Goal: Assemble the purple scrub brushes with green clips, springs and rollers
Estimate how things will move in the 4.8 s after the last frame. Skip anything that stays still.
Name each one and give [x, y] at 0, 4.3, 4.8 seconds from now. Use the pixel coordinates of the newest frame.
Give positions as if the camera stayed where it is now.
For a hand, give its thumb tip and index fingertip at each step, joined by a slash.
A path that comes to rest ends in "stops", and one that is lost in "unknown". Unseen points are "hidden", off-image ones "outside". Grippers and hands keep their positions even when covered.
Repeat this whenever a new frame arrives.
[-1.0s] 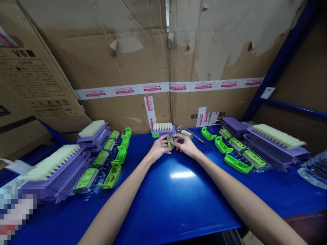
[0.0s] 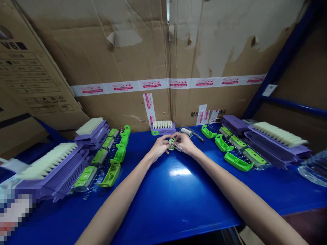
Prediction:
small green clip: [172, 144] [168, 142] [174, 137]
right hand: [170, 145]/[170, 140] [164, 147]/[165, 163] [177, 133]/[174, 134]

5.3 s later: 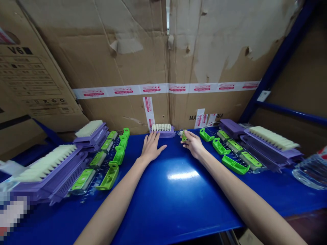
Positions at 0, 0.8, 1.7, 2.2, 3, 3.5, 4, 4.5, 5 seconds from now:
purple scrub brush with white bristles: [162, 130] [157, 135] [163, 137] [165, 137] [164, 137] [164, 136] [162, 135] [155, 130] [158, 134]
small green clip: [183, 136] [192, 132] [184, 132] [179, 135] hidden hidden hidden [165, 125] hidden
left hand: [166, 144]/[162, 133] [157, 140]/[151, 133] [161, 142]/[156, 135] [163, 143]/[158, 135] [162, 143]/[158, 135] [162, 142]/[158, 135] [160, 141]/[155, 134] [155, 136]/[147, 133] [157, 140]/[151, 134]
right hand: [184, 131]/[183, 131] [189, 129]/[191, 128] [182, 130]/[186, 129] [179, 135]/[179, 133] [178, 137]/[177, 138] [177, 135]/[176, 139] [184, 133]/[181, 134] [185, 134]/[183, 136] [185, 138]/[184, 132]

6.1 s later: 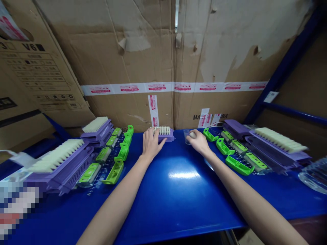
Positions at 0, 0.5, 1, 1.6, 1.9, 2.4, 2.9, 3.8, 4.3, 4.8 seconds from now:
small white roller head: [192, 135] [186, 137] [181, 139] [180, 138] [181, 138] [181, 137] [180, 135] [179, 137] [177, 135] [172, 131]
left hand: [165, 138]/[160, 131] [168, 143]/[161, 134] [169, 144]/[166, 133] [167, 143]/[167, 134] [166, 144]/[167, 135] [168, 143]/[167, 132] [169, 142]/[166, 131] [164, 139]/[166, 131] [163, 139]/[165, 130] [161, 140]/[160, 127]
right hand: [187, 136]/[189, 133] [191, 131]/[191, 129] [180, 136]/[179, 132] [180, 135]/[182, 132] [179, 136]/[182, 132] [178, 137]/[181, 132] [179, 138]/[179, 127] [181, 131]/[176, 134] [179, 131]/[178, 129] [190, 139]/[194, 130]

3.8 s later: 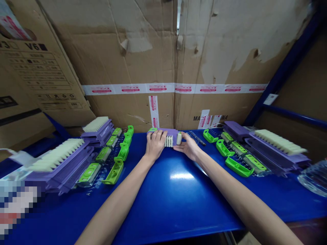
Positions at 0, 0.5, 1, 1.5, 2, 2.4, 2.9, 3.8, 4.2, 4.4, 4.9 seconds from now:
small white roller head: [179, 138] [177, 136] [172, 132] [175, 135] [179, 140] [180, 142] [181, 142] hidden hidden hidden hidden
clear plastic cap: [189, 136] [189, 136] [190, 136] [179, 143] [182, 142] [181, 143] [181, 142] hidden hidden hidden hidden
left hand: [164, 140]/[166, 131] [163, 140]/[165, 130] [161, 140]/[160, 128] [162, 141]/[163, 129] [164, 143]/[169, 133] [166, 144]/[169, 134] [168, 146]/[171, 134] [168, 144]/[159, 130] [167, 143]/[158, 130] [166, 143]/[163, 131] [162, 141]/[162, 135]
right hand: [181, 132]/[176, 135] [179, 132]/[178, 130] [190, 140]/[194, 131] [183, 136]/[188, 123] [181, 137]/[185, 124] [179, 137]/[183, 126] [181, 134]/[183, 127] [175, 141]/[177, 130] [174, 142]/[178, 130] [172, 143]/[175, 129] [172, 142]/[175, 130]

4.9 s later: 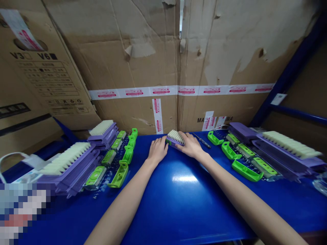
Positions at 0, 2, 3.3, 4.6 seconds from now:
purple scrub brush with white bristles: [175, 139] [177, 137] [172, 134] [179, 132]
purple plastic brush housing: [242, 130] [238, 127] [177, 149] [177, 154]
left hand: [166, 144]/[166, 138] [172, 143]/[168, 136] [165, 139]/[160, 132] [159, 135]/[161, 135]
right hand: [176, 144]/[179, 132] [232, 128]/[239, 127] [179, 157]/[176, 138] [190, 137]/[191, 120]

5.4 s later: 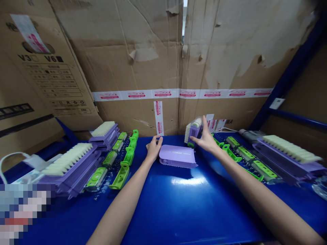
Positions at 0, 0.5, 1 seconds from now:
purple scrub brush with white bristles: [193, 133] [220, 109] [246, 122]
small white roller head: [197, 122] [223, 94] [248, 108]
clear plastic cap: [198, 121] [223, 92] [248, 107]
right hand: [191, 136]/[203, 115] [213, 112]/[232, 96] [237, 121]/[259, 111]

